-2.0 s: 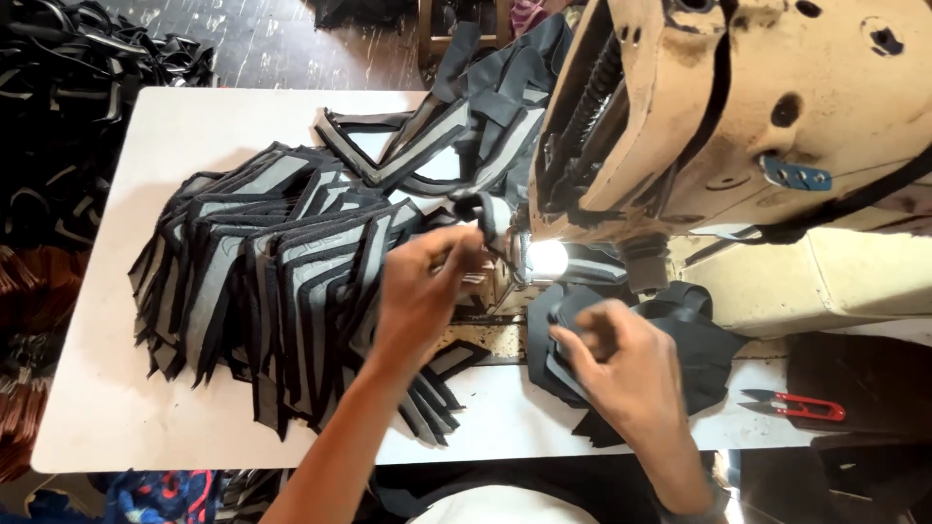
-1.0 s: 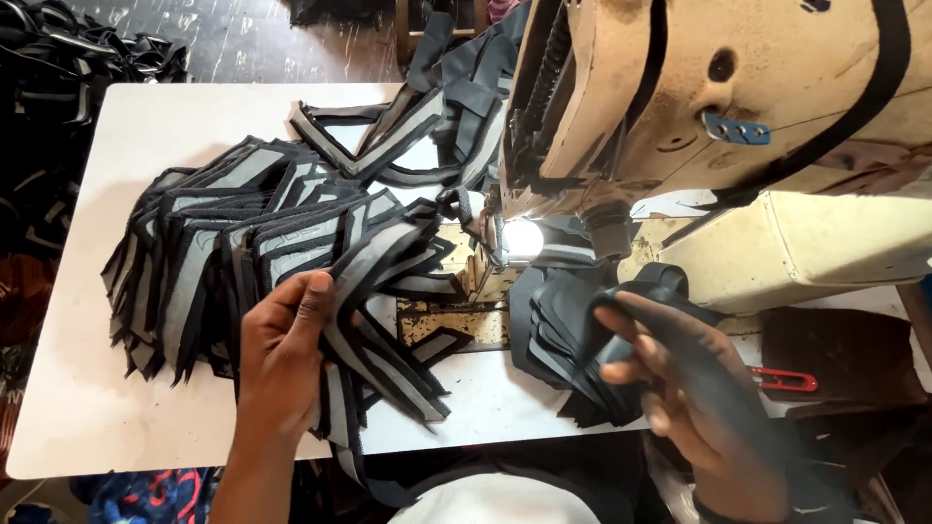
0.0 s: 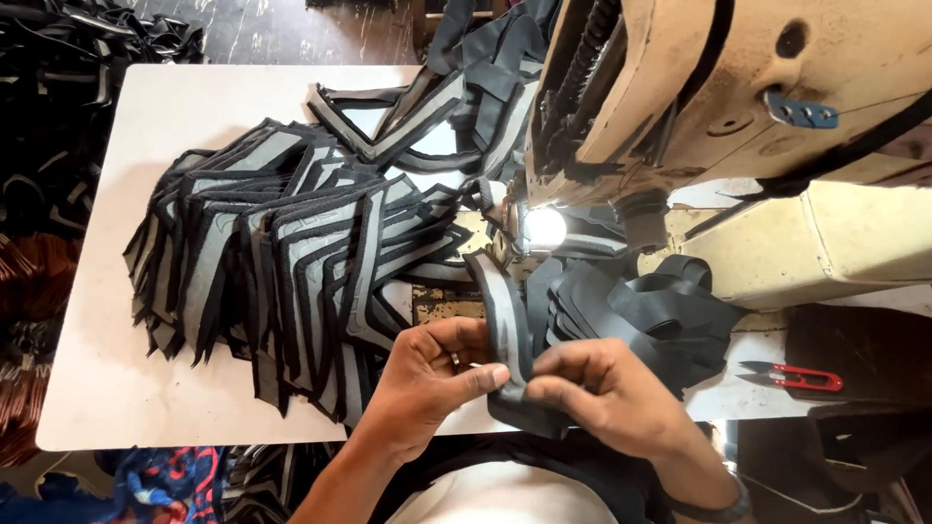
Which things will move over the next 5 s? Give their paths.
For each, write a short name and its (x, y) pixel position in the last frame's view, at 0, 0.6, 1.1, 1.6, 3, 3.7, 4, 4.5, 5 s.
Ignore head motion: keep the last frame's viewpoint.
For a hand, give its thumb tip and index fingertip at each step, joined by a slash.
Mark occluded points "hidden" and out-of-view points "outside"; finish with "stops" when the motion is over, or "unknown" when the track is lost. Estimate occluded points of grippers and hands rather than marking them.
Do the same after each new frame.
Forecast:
grey and black V-shaped strip: (504, 326) (511, 361) (499, 344) (507, 294) (505, 253) (500, 190) (500, 175) stops
grey and black V-shaped strip: (363, 277) (363, 277) (363, 277) (363, 277) (363, 277) (363, 277) (363, 277) (387, 279) (520, 309)
plain black fabric piece: (524, 393) (525, 376) (511, 360) (517, 321) (514, 269) (513, 214) hidden hidden hidden
plain black fabric piece: hidden hidden hidden hidden hidden hidden (615, 303) (615, 301) (528, 363)
left hand: (503, 378)/(510, 339) (509, 331)/(504, 296) (509, 288)/(511, 248) (506, 250)/(495, 197) (493, 303)/(499, 288) (493, 199)/(493, 208) (412, 297)/(384, 300) (380, 322)/(378, 328) (507, 327)/(529, 331)
right hand: (532, 396)/(527, 401) (520, 456)/(514, 452) (505, 450)/(515, 452) (521, 373)/(516, 357) (509, 338)/(502, 334) (535, 260)/(518, 283) (598, 327)/(628, 330) (609, 338)/(615, 308) (535, 372)/(527, 369)

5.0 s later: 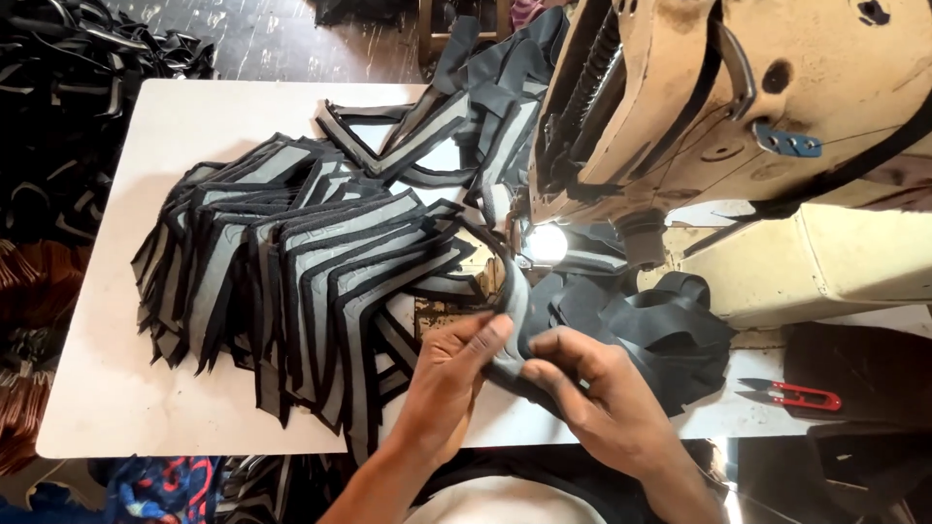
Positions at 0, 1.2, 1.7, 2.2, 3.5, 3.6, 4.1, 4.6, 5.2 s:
grey and black V-shaped strip: (513, 306) (512, 364) (503, 321) (505, 265) (506, 249) (506, 241) (494, 187) (486, 186) (486, 186)
plain black fabric piece: (524, 364) (523, 382) (515, 345) (517, 294) (514, 264) (514, 255) (502, 192) hidden hidden
plain black fabric piece: hidden hidden hidden hidden hidden hidden hidden (611, 305) (649, 340)
left hand: (504, 329)/(525, 333) (518, 297)/(518, 263) (504, 250)/(500, 213) (498, 304)/(504, 277) (492, 285)/(498, 278) (494, 275)/(500, 267) (494, 219)/(496, 215) (407, 336)/(385, 328) (431, 360)/(427, 331)
right hand: (531, 373)/(523, 370) (511, 485)/(530, 479) (519, 415)/(517, 404) (533, 337)/(516, 319) (512, 319)/(500, 321) (516, 305)/(501, 312) (546, 284)/(533, 302) (594, 332)/(603, 330) (646, 366)/(646, 351)

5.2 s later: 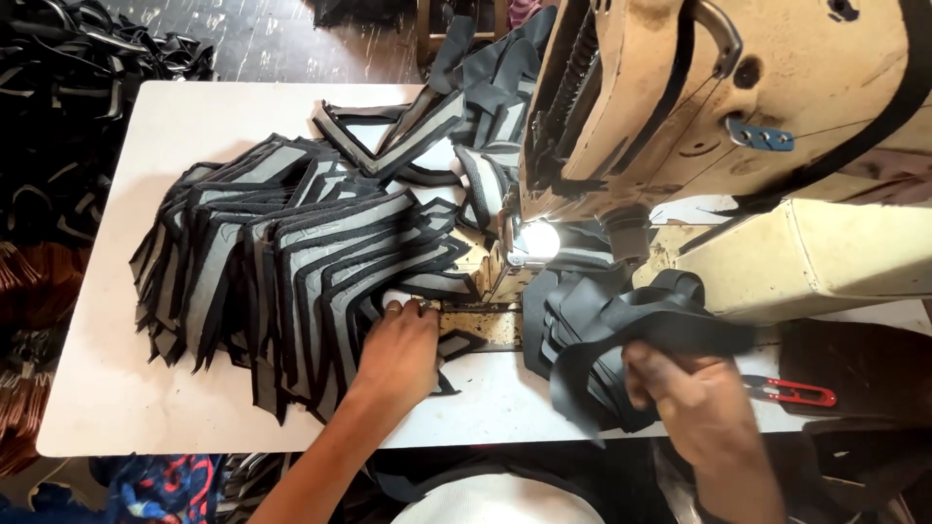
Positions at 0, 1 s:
grey and black V-shaped strip: (347, 300) (459, 314)
plain black fabric piece: (641, 335) (495, 378)
left hand: (427, 358)/(423, 330) (474, 349)/(492, 332)
right hand: (637, 360)/(638, 346) (510, 389)/(506, 387)

